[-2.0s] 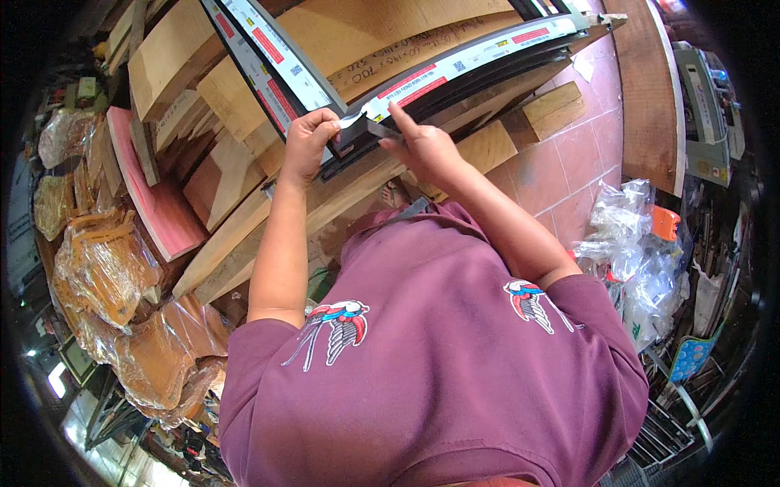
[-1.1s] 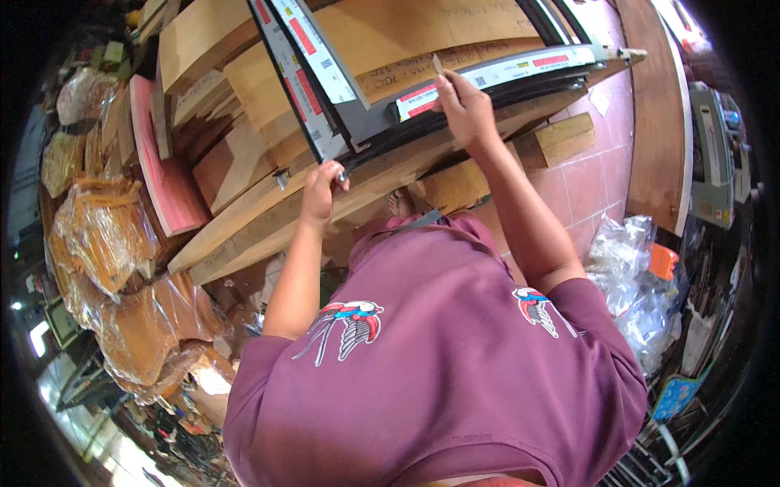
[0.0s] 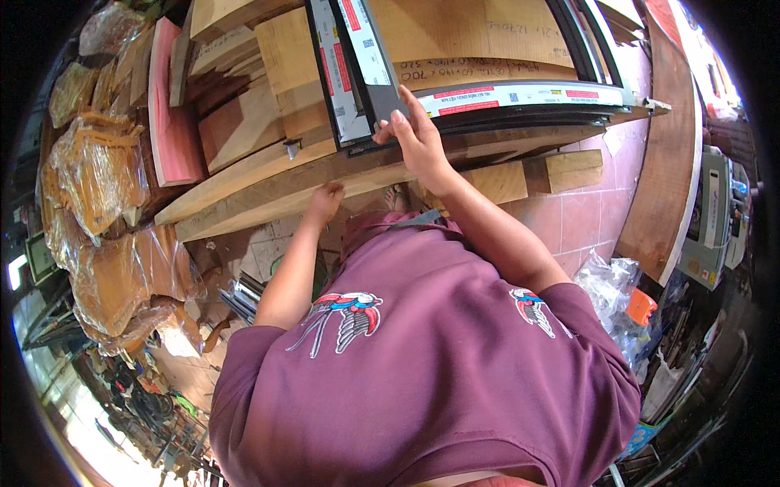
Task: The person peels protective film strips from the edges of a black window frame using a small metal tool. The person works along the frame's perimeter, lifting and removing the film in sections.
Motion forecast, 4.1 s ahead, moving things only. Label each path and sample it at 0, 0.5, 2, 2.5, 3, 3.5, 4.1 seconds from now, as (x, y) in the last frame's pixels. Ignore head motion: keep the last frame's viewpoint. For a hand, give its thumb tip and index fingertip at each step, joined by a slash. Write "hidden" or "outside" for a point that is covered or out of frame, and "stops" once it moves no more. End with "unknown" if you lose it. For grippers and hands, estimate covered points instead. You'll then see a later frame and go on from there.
small flat metal blade: (388, 127) (499, 130) (460, 151) (460, 150) (449, 148) (434, 144) (410, 138)
left hand: (343, 194)/(342, 191) (391, 146)/(394, 146) (345, 144)/(338, 149) (346, 136)/(342, 146) (356, 136)/(351, 142) (364, 124)/(349, 130) (372, 128)/(366, 133)
right hand: (398, 112)/(403, 88) (490, 137)/(496, 116) (456, 166)/(459, 143) (457, 165)/(461, 142) (448, 164)/(451, 141) (434, 161)/(440, 136) (414, 155)/(422, 125)

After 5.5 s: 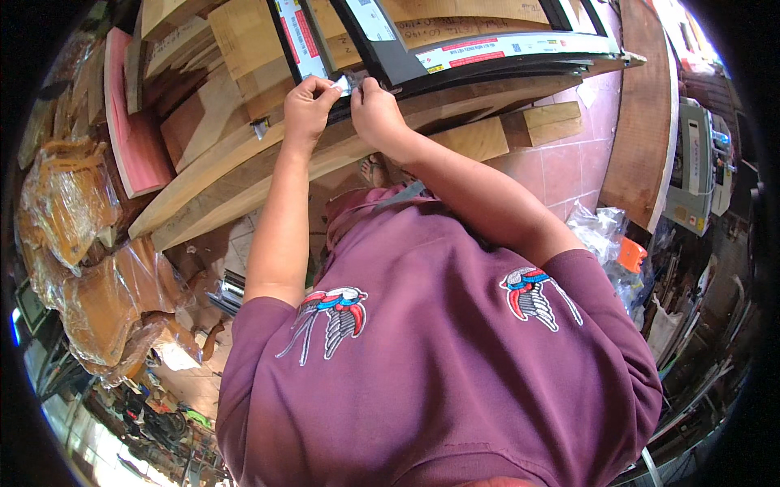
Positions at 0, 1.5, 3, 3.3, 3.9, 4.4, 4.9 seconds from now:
small flat metal blade: (358, 82) (427, 126) (421, 129) (415, 126) (432, 111) (418, 110) (391, 124)
scrap of protective film: (342, 86) (335, 78) hidden (319, 150) hidden hidden hidden
left hand: (340, 89)/(334, 95) (362, 123)/(343, 88) (293, 129)/(303, 147) (326, 144)/(327, 159) (344, 122)/(337, 99) (342, 91)/(322, 73) (319, 106)/(305, 82)
right hand: (354, 89)/(362, 91) (430, 141)/(431, 145) (427, 145)/(429, 143) (423, 143)/(428, 140) (439, 126)/(441, 122) (427, 124)/(426, 124) (401, 135)/(404, 133)

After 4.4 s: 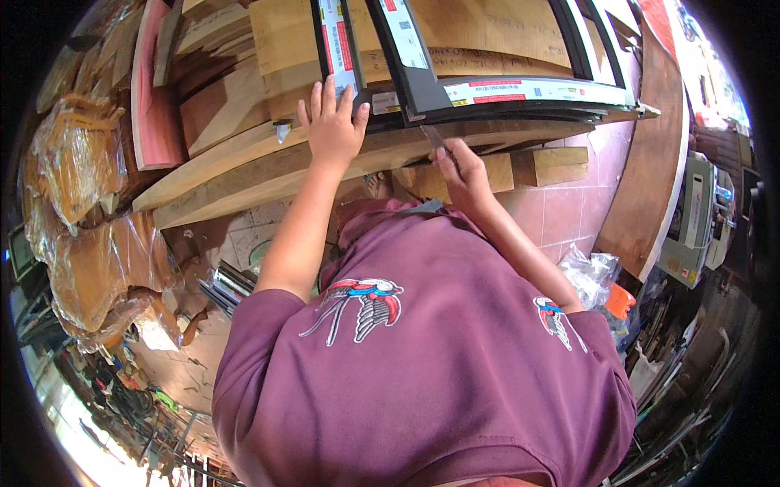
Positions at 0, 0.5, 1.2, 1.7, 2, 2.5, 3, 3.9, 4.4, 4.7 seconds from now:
small flat metal blade: (434, 138) (406, 147) (408, 151) (410, 153) (412, 151) (411, 154) (411, 154) (416, 161) (415, 153) (420, 143)
left hand: (365, 107)/(349, 87) (341, 118)/(331, 92) (339, 111)/(344, 82) (341, 110)/(343, 79) (341, 113)/(343, 82) (338, 109)/(336, 100) (341, 114)/(340, 114) (336, 113)/(333, 108) (311, 30)/(306, 28) (345, 104)/(342, 93)
right hand: (440, 152)/(439, 152) (414, 160)/(417, 158) (417, 164)/(419, 163) (420, 165)/(424, 167) (423, 164)/(426, 165) (422, 168)/(425, 167) (422, 167)/(425, 167) (425, 174)/(428, 171) (428, 166)/(431, 162) (429, 158)/(432, 153)

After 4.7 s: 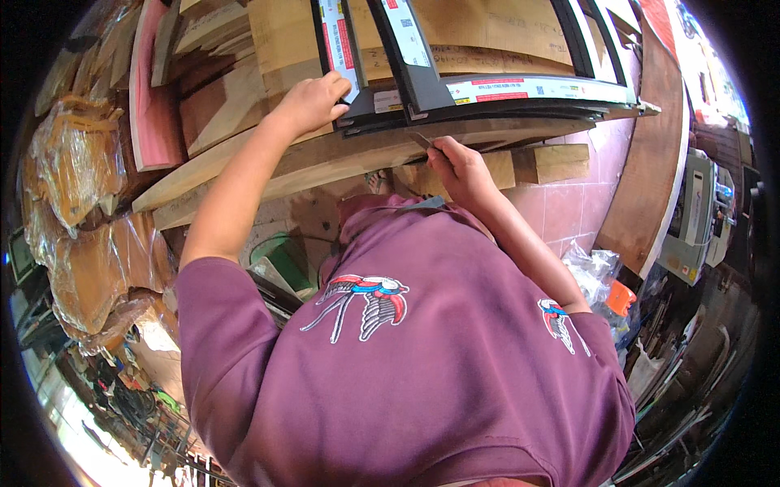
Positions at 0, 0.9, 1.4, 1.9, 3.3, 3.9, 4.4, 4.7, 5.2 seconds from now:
small flat metal blade: (422, 141) (369, 74) (342, 90) hidden hidden (364, 73) (362, 74) (331, 61) (336, 117)
scrap of protective film: (350, 90) (343, 68) (341, 75) (344, 76) (341, 73) (312, 80) (248, 184) (335, 211) (300, 203)
left hand: (346, 103)/(343, 92) (334, 57)/(327, 55) (335, 62)/(330, 60) (341, 78)/(335, 68) (336, 80)/(337, 75) (307, 79)/(304, 76) (245, 183)/(248, 190) (329, 206)/(324, 210) (298, 204)/(293, 210)
right hand: (431, 156)/(434, 151) (382, 82)/(382, 66) (348, 101)/(357, 79) (342, 108)/(358, 87) (348, 78)/(357, 62) (360, 83)/(367, 63) (356, 82)/(363, 64) (346, 74)/(345, 52) (342, 118)/(331, 93)

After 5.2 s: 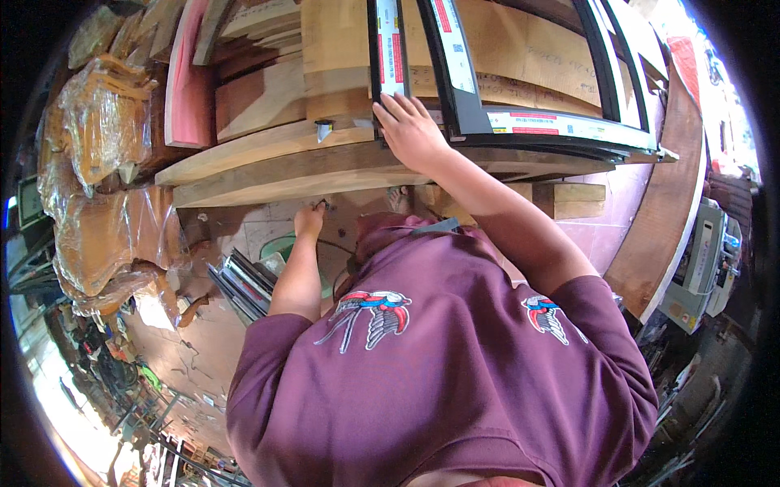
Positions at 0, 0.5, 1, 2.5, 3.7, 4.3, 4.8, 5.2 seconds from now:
small flat metal blade: (379, 125) (374, 149) (465, 195) (471, 174) (548, 152) (566, 155) (566, 173) (534, 192)
black window frame with white film: (391, 58) (391, 58) (391, 58) (395, 58) (418, 72) (456, 80) (481, 89) (481, 89)
scrap of protective film: (323, 203) (331, 175) (337, 157) (348, 166) stops
left hand: (322, 204)/(315, 209) (326, 171)/(323, 170) (337, 156)/(331, 153) (418, 139)/(410, 104) (450, 146)/(450, 119) (489, 150)/(486, 129) (505, 148)/(495, 130) (420, 141)/(408, 152)
right hand: (384, 128)/(378, 102) (381, 177)/(368, 155) (470, 207)/(468, 192) (477, 187)/(475, 172) (540, 160)/(537, 148) (560, 165)/(556, 154) (563, 177)/(559, 164) (532, 197)/(527, 183)

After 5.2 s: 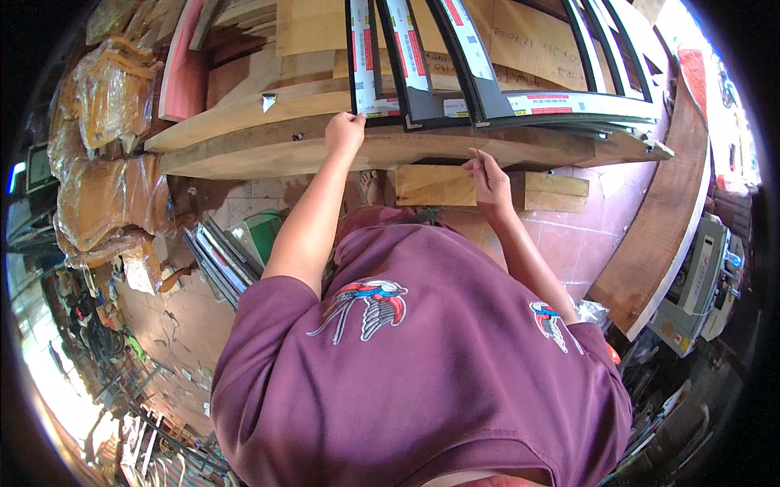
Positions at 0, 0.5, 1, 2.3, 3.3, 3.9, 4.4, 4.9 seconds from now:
small flat metal blade: (479, 159) (481, 172) (477, 173) (478, 193) (477, 200) (471, 198) (467, 191) (457, 168)
left hand: (365, 113)/(355, 124) (352, 108)/(355, 114) (343, 116)/(346, 127) (391, 83)/(384, 91) (357, 113)/(360, 117) (368, 95)/(364, 105) (369, 115)/(354, 125) (386, 105)/(383, 105)
right hand: (476, 164)/(472, 150) (480, 183)/(476, 171) (476, 187)/(473, 175) (475, 191)/(473, 179) (474, 195)/(473, 183) (469, 198)/(468, 187) (463, 191)/(462, 183) (456, 183)/(455, 173)

